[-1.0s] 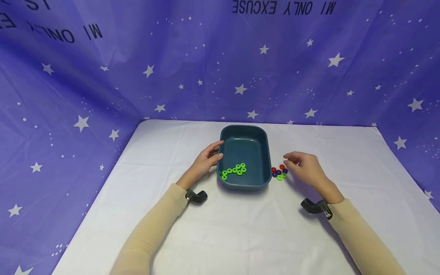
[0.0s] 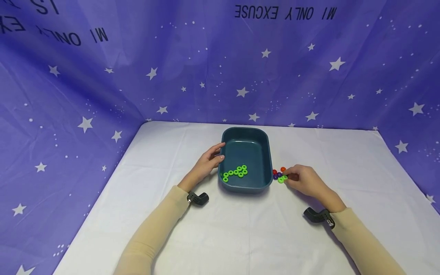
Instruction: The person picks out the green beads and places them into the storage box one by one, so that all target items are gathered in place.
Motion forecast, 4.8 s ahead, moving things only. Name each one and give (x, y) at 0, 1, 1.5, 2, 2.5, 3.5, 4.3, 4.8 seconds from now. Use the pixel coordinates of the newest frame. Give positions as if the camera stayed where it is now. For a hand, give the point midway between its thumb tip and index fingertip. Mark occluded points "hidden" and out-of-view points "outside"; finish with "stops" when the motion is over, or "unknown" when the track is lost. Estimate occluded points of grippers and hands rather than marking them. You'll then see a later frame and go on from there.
green ring bead: (285, 178) (286, 177) (287, 172) (279, 161) (257, 158) (246, 162) (248, 167) (249, 168)
right hand: (285, 179) (286, 180) (287, 173) (279, 162) (256, 159) (244, 163) (247, 167) (248, 171)

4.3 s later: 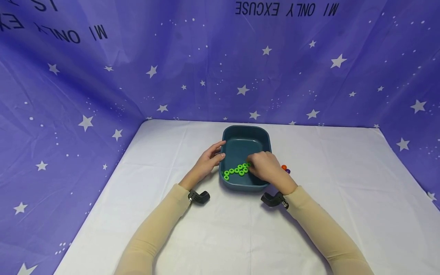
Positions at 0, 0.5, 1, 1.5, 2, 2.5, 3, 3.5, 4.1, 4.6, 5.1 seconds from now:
right hand: (248, 166) (249, 169) (249, 168) (248, 166) (263, 153) (282, 163) (286, 172) (284, 176) (284, 180) stops

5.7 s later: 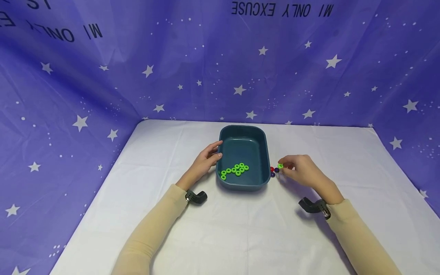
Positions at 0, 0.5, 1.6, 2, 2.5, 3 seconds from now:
green ring bead: (280, 166) (258, 157) (244, 161) (245, 161) stops
right hand: (281, 167) (257, 159) (243, 161) (245, 161) (246, 161) (243, 156)

